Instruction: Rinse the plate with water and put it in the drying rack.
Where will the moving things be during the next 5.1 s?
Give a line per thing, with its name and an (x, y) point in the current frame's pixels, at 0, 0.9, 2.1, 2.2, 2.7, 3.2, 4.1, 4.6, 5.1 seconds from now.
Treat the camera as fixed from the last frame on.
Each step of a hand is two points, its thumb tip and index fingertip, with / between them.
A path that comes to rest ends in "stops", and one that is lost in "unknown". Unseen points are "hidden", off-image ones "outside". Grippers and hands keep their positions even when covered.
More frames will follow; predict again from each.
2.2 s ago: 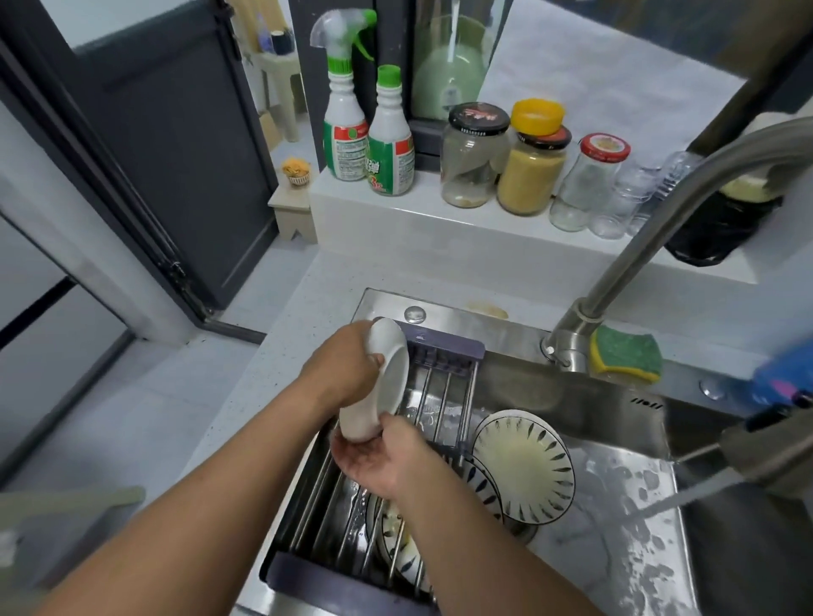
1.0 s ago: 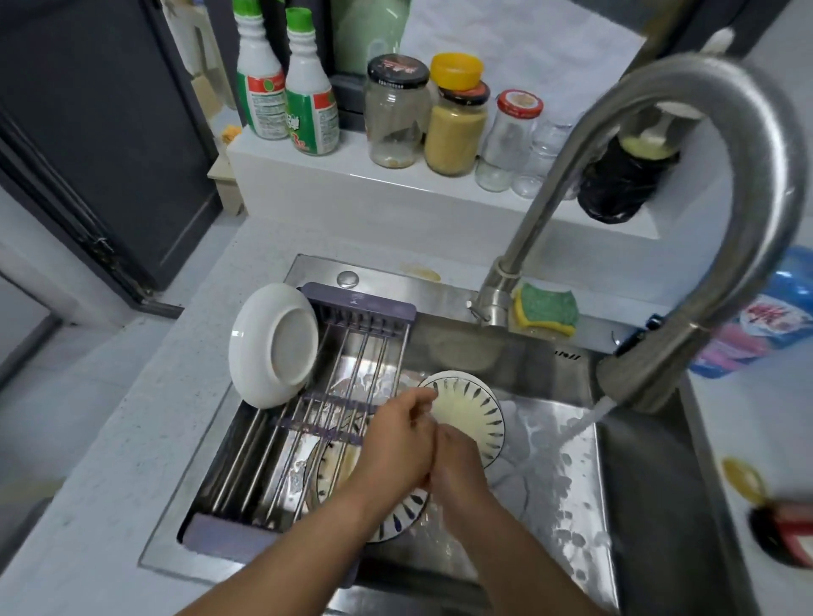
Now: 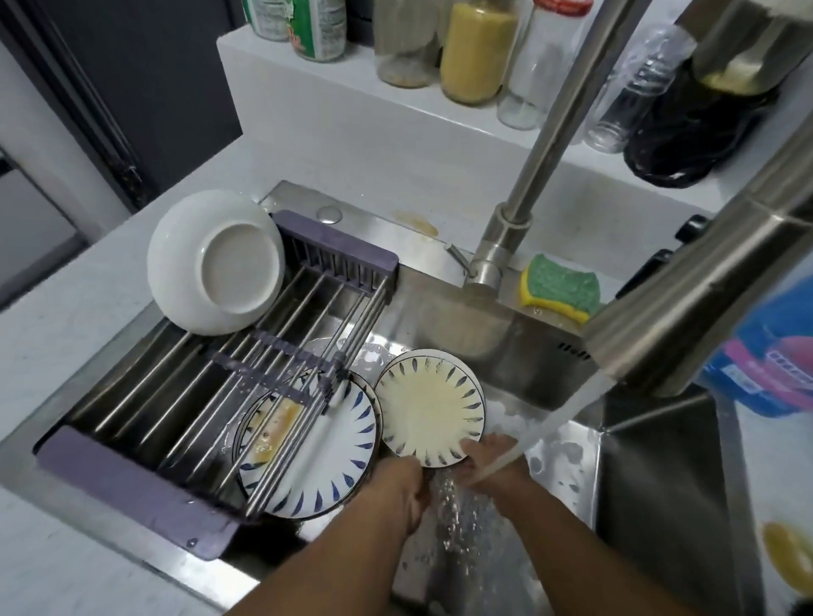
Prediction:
small white plate with blue petal pattern: (428, 408) (484, 480) (526, 506) (520, 513) (493, 451) (488, 458) (526, 450) (485, 427) (484, 428)
left hand: (425, 467)/(431, 454) (431, 543)/(450, 492) (496, 540)/(465, 461) (513, 538)/(492, 463) (489, 429)/(483, 408) (450, 440)/(434, 420) (489, 359)/(514, 413) (481, 403)/(490, 416) (453, 408)/(470, 425)
right hand: (461, 444)/(465, 451) (522, 544)/(520, 526) (595, 459)/(581, 455) (590, 436)/(572, 444) (519, 411)/(530, 393) (530, 407)/(522, 422) (589, 394)/(588, 399) (569, 420)/(555, 442) (520, 389)/(507, 412)

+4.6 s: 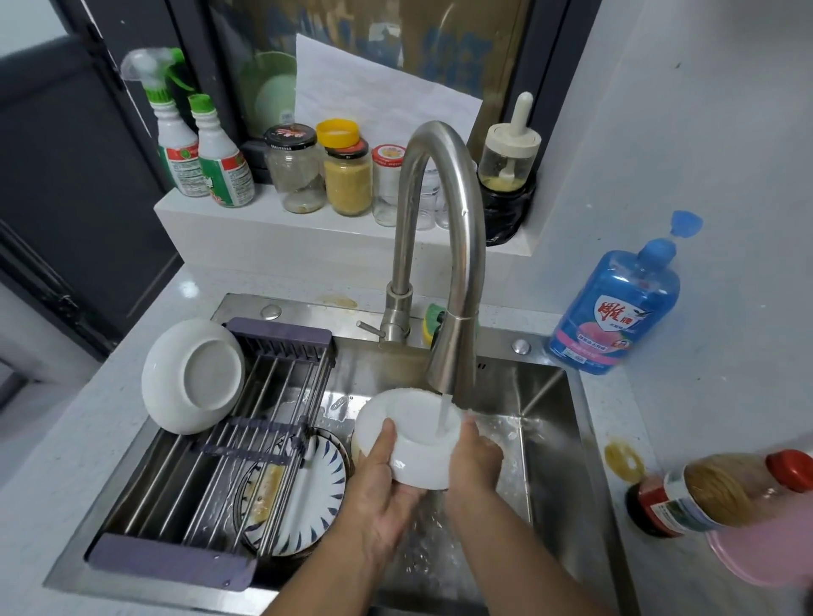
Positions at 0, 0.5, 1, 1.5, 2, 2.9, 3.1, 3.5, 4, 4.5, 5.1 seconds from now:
small white plate with blue petal pattern: (412, 437) (411, 438) (433, 461) (411, 435) (425, 455) (419, 427) (423, 431) (413, 440) (411, 443) (407, 442) (442, 429)
left hand: (400, 422)/(413, 429) (382, 431)/(397, 438) (422, 417)/(437, 401) (394, 386)/(433, 434) (378, 430)/(404, 438) (381, 414)/(381, 419) (411, 450)/(404, 436) (391, 472)/(386, 437) (393, 487)/(381, 435) (405, 460)/(377, 423) (432, 500)/(427, 441)
right hand: (463, 416)/(465, 433) (431, 405)/(431, 422) (425, 417)/(425, 418) (404, 451)/(397, 450) (429, 478)/(441, 442) (469, 436)/(483, 422) (466, 437)/(462, 433) (457, 448)/(450, 445) (437, 446)/(425, 461) (448, 436)/(438, 450) (487, 431)/(469, 436)

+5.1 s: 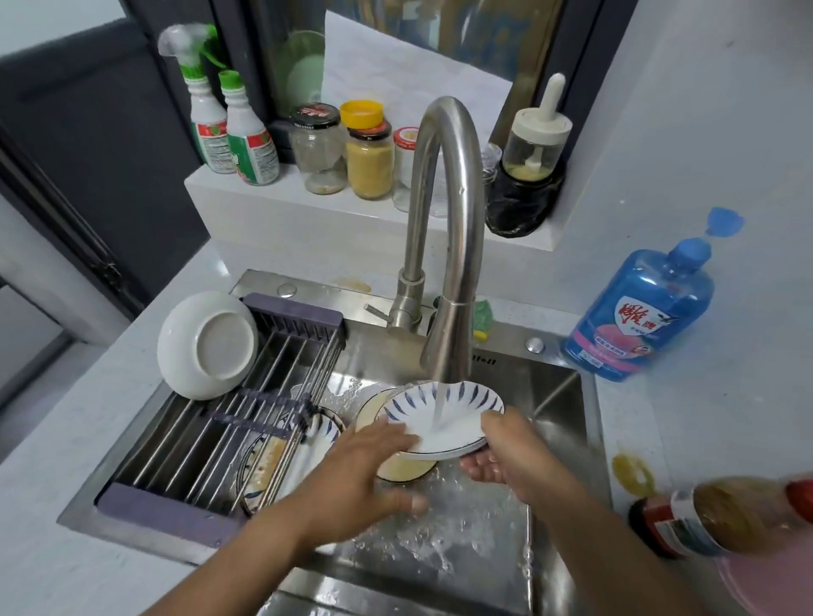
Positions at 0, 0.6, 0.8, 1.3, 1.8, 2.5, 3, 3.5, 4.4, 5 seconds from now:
small white plate with blue petal pattern: (440, 419) (431, 442) (431, 439) (416, 441) (350, 392) (241, 338) (232, 343) (227, 341) (229, 348) (229, 348)
left hand: (420, 489)/(422, 430) (420, 461)/(419, 432) (407, 451)/(414, 433) (387, 454)/(397, 441) (345, 388)/(347, 345) (228, 323)/(227, 287) (210, 328)/(200, 303) (218, 344)/(209, 314) (394, 466)/(392, 458) unknown
right hand: (487, 427)/(468, 430) (462, 393)/(464, 397) (475, 403)/(476, 411) (461, 417)/(458, 426) (356, 416)/(328, 439) (235, 370)/(215, 391) (227, 373)/(208, 392) (264, 385)/(261, 397) (403, 485)/(398, 492) unknown

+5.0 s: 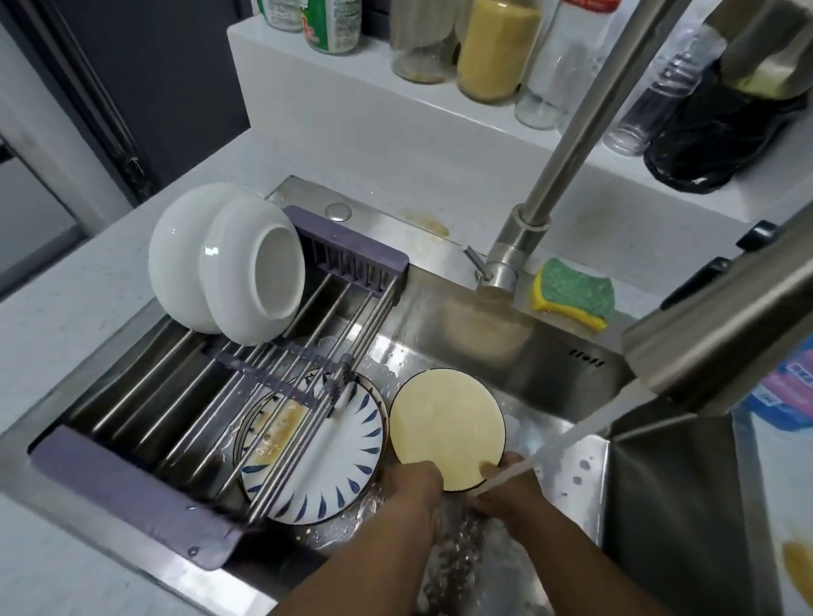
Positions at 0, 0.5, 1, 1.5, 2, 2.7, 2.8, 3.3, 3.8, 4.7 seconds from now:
white ribbed plate with thin dark rim: (468, 455) (491, 489) (541, 504) (548, 506) (577, 489) (556, 496) (553, 489) (572, 512) (514, 445) (507, 443)

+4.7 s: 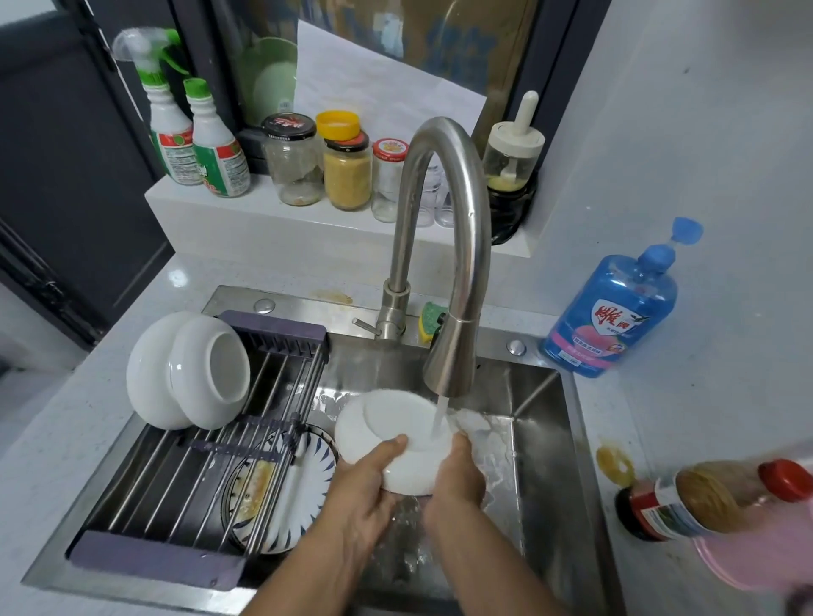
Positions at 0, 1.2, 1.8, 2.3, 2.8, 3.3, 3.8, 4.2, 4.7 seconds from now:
white ribbed plate with thin dark rim: (396, 439) (418, 455) (412, 441) (403, 430) (415, 459) (432, 440) (404, 410) (412, 419) (406, 441)
left hand: (415, 448)/(396, 433) (415, 479)/(411, 429) (416, 459)/(405, 424) (347, 398)/(391, 422) (386, 452)/(384, 418) (368, 406)/(414, 431) (361, 400)/(365, 402) (431, 464)/(410, 432) (377, 452)/(378, 426)
right hand: (450, 429)/(428, 454) (448, 395)/(441, 402) (446, 395)/(450, 399) (458, 389)/(446, 408) (446, 442)/(443, 470) (382, 462)/(360, 437) (455, 428)/(463, 423) (458, 442)/(455, 444) (447, 428)/(437, 434)

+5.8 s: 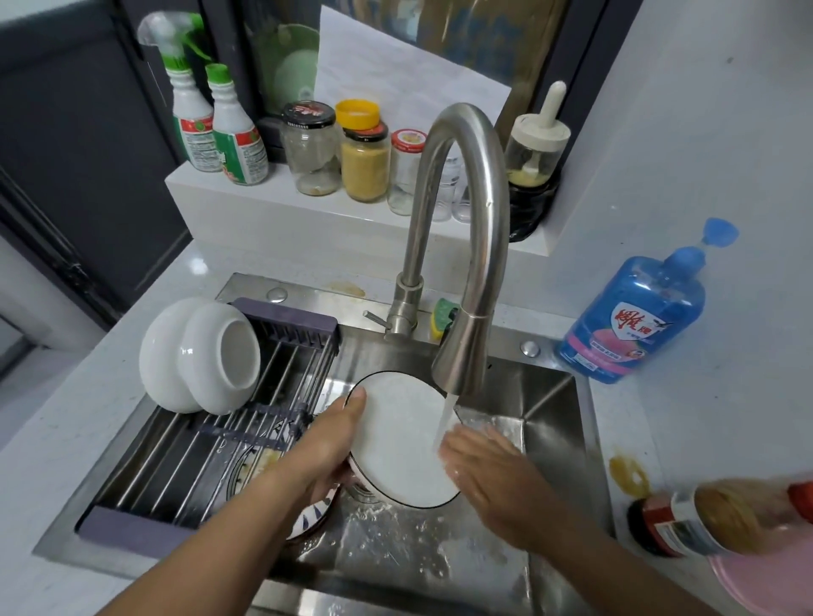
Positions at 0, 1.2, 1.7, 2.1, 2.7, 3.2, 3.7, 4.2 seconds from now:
white ribbed plate with thin dark rim: (403, 438) (419, 451) (412, 452) (387, 437) (264, 354) (240, 352) (227, 351) (211, 355)
left hand: (360, 387)/(378, 400) (430, 504)/(430, 435) (418, 471)/(414, 432) (365, 440)/(372, 416) (271, 341)/(249, 319) (250, 336)/(218, 321) (229, 326)/(201, 294) (210, 334)/(197, 294)
right hand: (455, 465)/(435, 447) (468, 441)/(448, 438) (437, 389)/(444, 403) (434, 430)/(412, 436) (279, 379)/(259, 400) (250, 375)/(231, 398) (231, 376)/(213, 389) (203, 387)/(175, 404)

